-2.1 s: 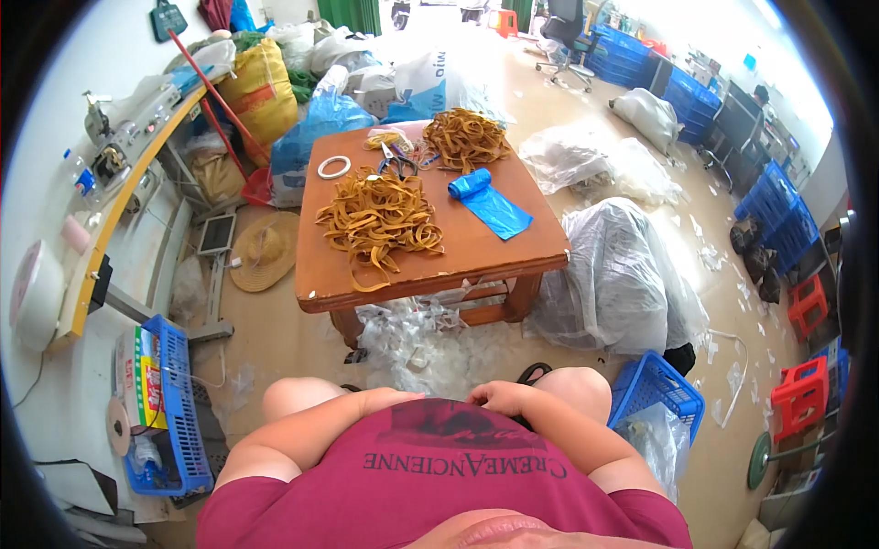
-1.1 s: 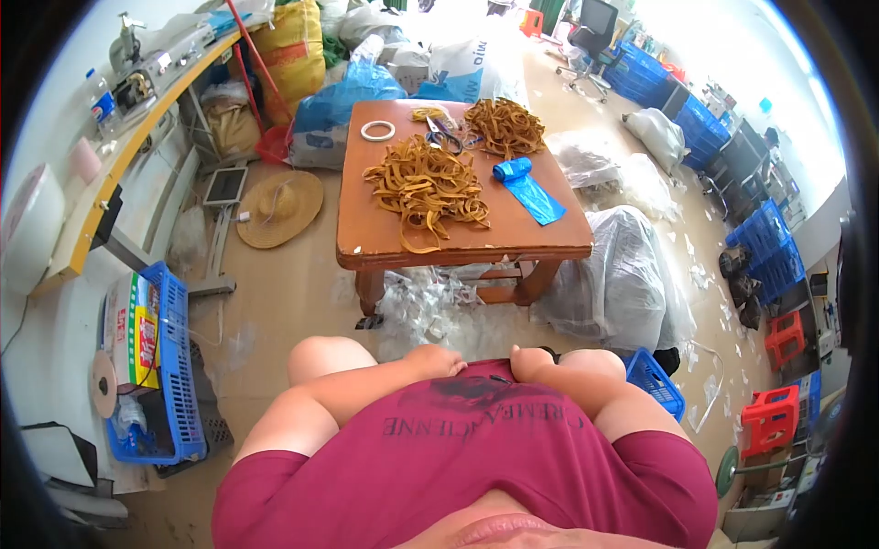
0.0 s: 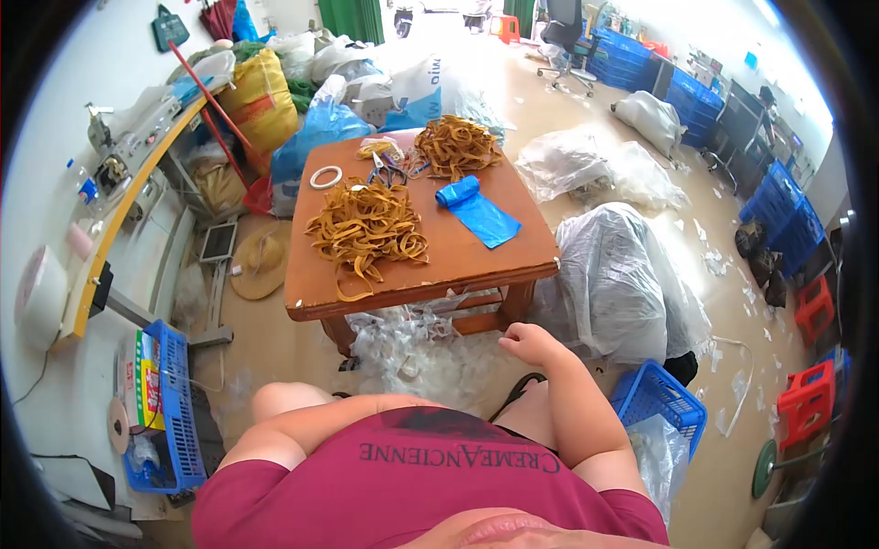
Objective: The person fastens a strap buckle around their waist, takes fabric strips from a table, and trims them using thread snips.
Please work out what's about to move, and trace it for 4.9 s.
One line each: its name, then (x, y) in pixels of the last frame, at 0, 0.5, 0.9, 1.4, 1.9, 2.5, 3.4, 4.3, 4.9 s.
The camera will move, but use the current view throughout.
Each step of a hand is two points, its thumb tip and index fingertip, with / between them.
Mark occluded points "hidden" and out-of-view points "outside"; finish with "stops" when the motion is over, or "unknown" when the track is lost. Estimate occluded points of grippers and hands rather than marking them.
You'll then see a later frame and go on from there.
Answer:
left hand: (435, 404)/(450, 414) (437, 410)/(450, 416) (434, 407)/(445, 403) (405, 363)/(412, 356) (349, 263)/(350, 257) (354, 291)/(349, 284) (351, 184)/(352, 177) (333, 268)/(335, 264) (346, 293)/(349, 288)
right hand: (502, 346)/(510, 345) (491, 357)/(498, 355) (492, 364)/(499, 361) (490, 363)/(496, 360) (488, 354)/(493, 354) (488, 347)/(493, 345) (484, 345)/(488, 344) (480, 354)/(485, 353) (476, 356)/(481, 354)

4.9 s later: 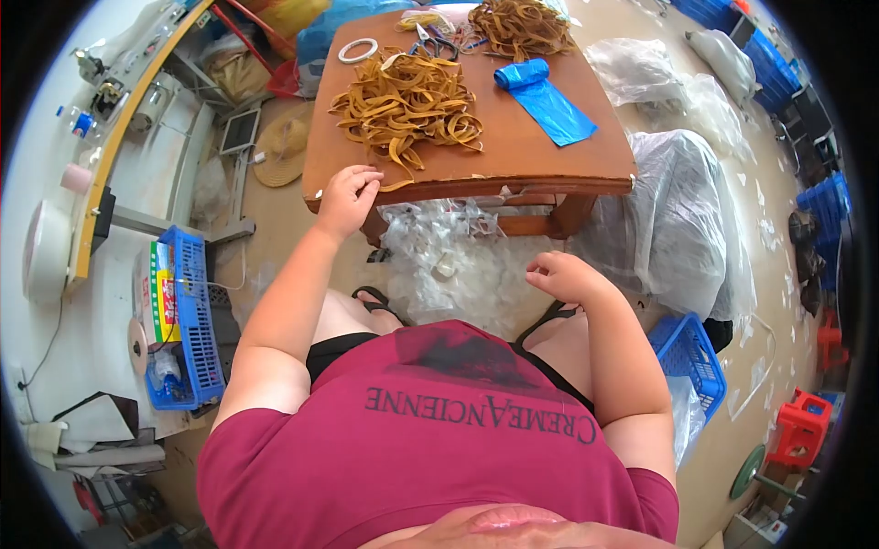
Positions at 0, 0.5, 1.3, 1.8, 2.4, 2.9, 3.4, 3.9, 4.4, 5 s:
tangled pile of tan fabric strips: (405, 104) (405, 104) (405, 104) (405, 104) (405, 104) (403, 93) (384, 87) (374, 76) (376, 67) (376, 67)
long tan fabric strip: hidden hidden hidden (480, 152) (516, 228) (499, 270) (494, 246) (469, 248) (472, 200) (497, 171)
left hand: (375, 184)/(379, 178) (374, 194)/(379, 185) (400, 184)/(409, 175) (460, 183)/(475, 164) (487, 288)/(513, 284) (415, 162)/(410, 138) (383, 144)/(372, 128) (379, 129)/(365, 113) (369, 120)/(364, 107) (466, 37)/(468, 35)
right hand: (530, 277)/(534, 273) (535, 279)/(540, 275) (532, 278)/(536, 274) (541, 270)/(547, 269) (524, 250)/(517, 254) (530, 322)/(543, 331) (526, 296)/(536, 299) (495, 298)/(506, 298) (495, 221)/(502, 224) (520, 183)/(521, 176)

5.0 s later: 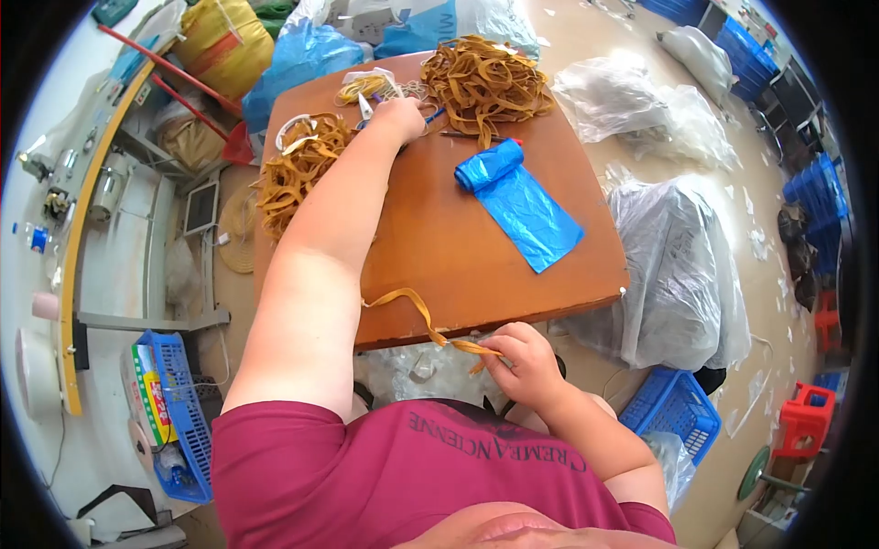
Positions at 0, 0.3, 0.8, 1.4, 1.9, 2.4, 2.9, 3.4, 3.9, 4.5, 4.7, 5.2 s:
long tan fabric strip: (460, 344) (475, 334) (474, 338) (471, 339) (451, 363) (432, 386) (414, 452) (358, 410) (447, 440) (401, 440) (393, 438) (407, 450)
red-handled thread snips: hidden hidden hidden (413, 90) (367, 101) (417, 383) (458, 437) (445, 430) (502, 427) (481, 433) (451, 446) (443, 448)
left hand: (416, 115)/(420, 108) (415, 101)/(399, 103) (415, 113)/(406, 106) (410, 100)/(404, 95) (366, 107)/(357, 105) (387, 402)/(399, 392) (388, 441)/(409, 438) (364, 425)/(382, 411) (438, 453)/(452, 441) (403, 462)/(423, 406) (391, 460)/(404, 397) (396, 472)/(424, 417)
right hand: (487, 356)/(488, 349) (496, 346)/(497, 337) (494, 349)/(495, 341) (494, 353)/(496, 346) (472, 379)/(477, 373) (447, 413)/(430, 396) (440, 449)/(434, 464) (427, 440)/(415, 434) (459, 433)/(479, 439) (478, 425)/(471, 449) (464, 433)/(451, 459) (447, 432)/(449, 462)

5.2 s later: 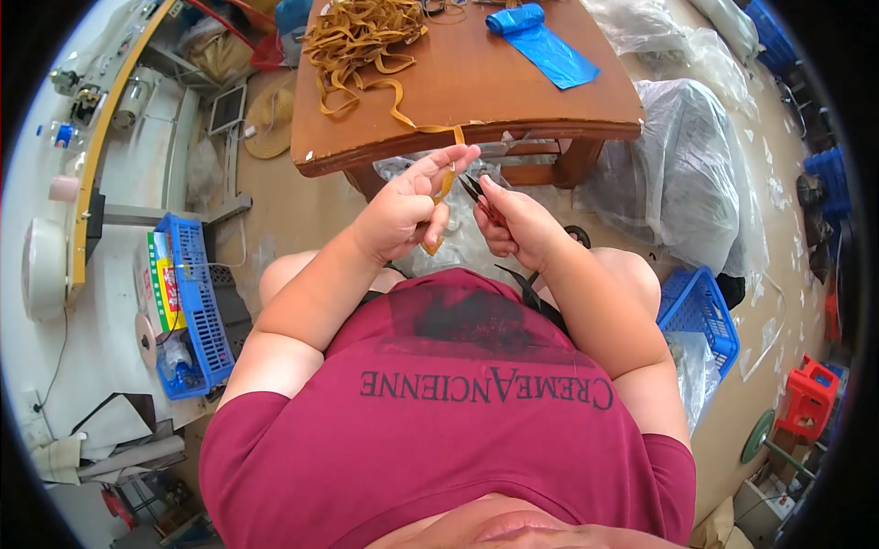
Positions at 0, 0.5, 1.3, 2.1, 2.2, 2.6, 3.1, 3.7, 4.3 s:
long tan fabric strip: (445, 188) (452, 193) (465, 195) (446, 202) (443, 203) (421, 207) (386, 207) (421, 187) (494, 201)
red-handled thread snips: (482, 200) (480, 203) (527, 173) (466, 202) (464, 203) (438, 202) (410, 205) (423, 197) (516, 155)
left hand: (431, 214)/(465, 152) (440, 219)/(477, 173) (429, 213)/(459, 180) (460, 214)/(459, 159) (458, 217)/(460, 162) (446, 218)/(450, 175) (402, 213)/(394, 161) (406, 200)/(434, 174) (448, 210)/(468, 185)
right hand: (487, 177)/(488, 223) (485, 184)/(495, 225) (482, 189)/(513, 193) (474, 186)/(484, 233) (467, 190)/(483, 235) (441, 190)/(459, 232) (410, 192)/(435, 232) (430, 185)/(454, 226) (477, 174)/(499, 180)

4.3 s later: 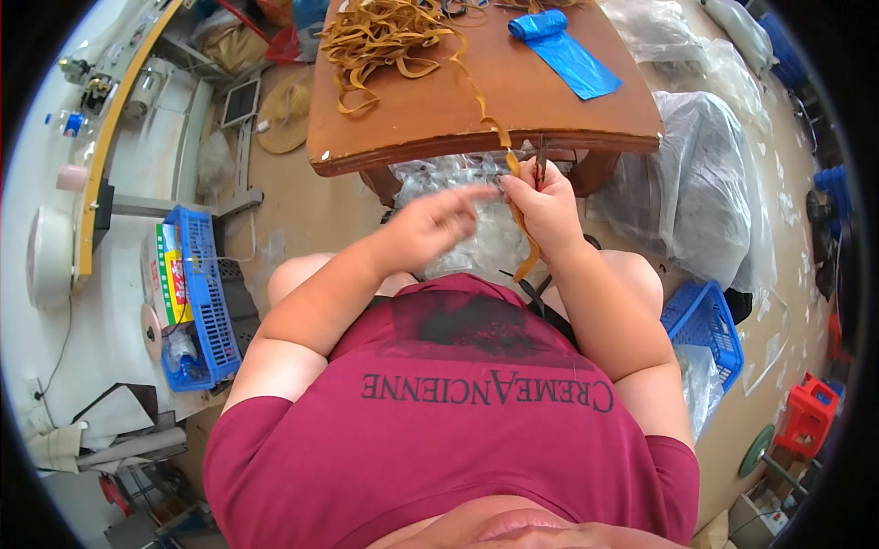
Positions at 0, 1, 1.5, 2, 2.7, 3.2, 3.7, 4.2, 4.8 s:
long tan fabric strip: (516, 213) (437, 223) (431, 246) (435, 253) (461, 254) (459, 257) (464, 255) (525, 216) (452, 216)
red-handled thread snips: (540, 167) (478, 209) (476, 210) (477, 222) (494, 220) (497, 220) (528, 219) (555, 158) (513, 183)
left hand: (470, 221)/(491, 196) (468, 207)/(461, 148) (470, 222)/(478, 174) (477, 230)/(495, 193) (476, 217)/(483, 218) (478, 216)/(480, 221) (480, 224)/(481, 220) (486, 232)/(498, 213) (456, 177)/(450, 135)
right hand: (500, 184)/(522, 192) (487, 195)/(486, 245) (481, 204)/(493, 248) (483, 209)/(495, 257) (503, 205)/(517, 256) (502, 201)/(511, 254) (536, 183)/(532, 244) (510, 183)/(538, 192) (499, 184)/(500, 217)

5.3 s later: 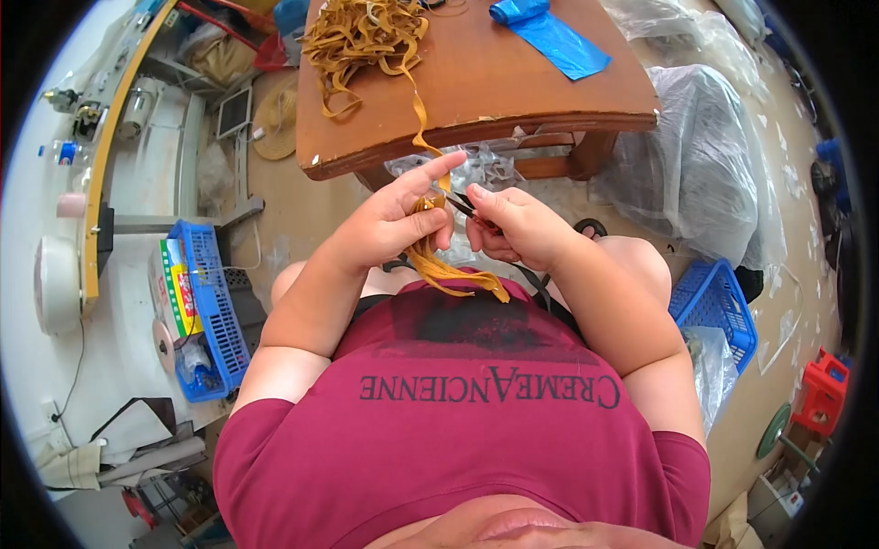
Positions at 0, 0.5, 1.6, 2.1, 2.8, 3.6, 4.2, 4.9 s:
long tan fabric strip: (429, 253) (439, 253) (448, 267) (448, 267) (458, 227) (442, 232) (441, 245) (452, 252)
red-handled thread snips: (466, 206) (468, 195) (486, 206) (536, 176) (512, 189) (489, 200) (486, 206) (539, 195)
left hand: (445, 215)/(462, 162) (459, 205)/(471, 203) (468, 208)/(476, 212) (470, 215)/(476, 210) (460, 176)/(475, 175) (455, 196)/(451, 155) (466, 212)/(461, 160) (475, 218)/(474, 215)
right hand: (472, 185)/(479, 247) (482, 189)/(489, 232) (491, 189)/(511, 242) (538, 147)/(538, 213) (480, 208)/(511, 212) (495, 175)/(492, 232) (494, 183)/(493, 245) (550, 161)/(536, 228)

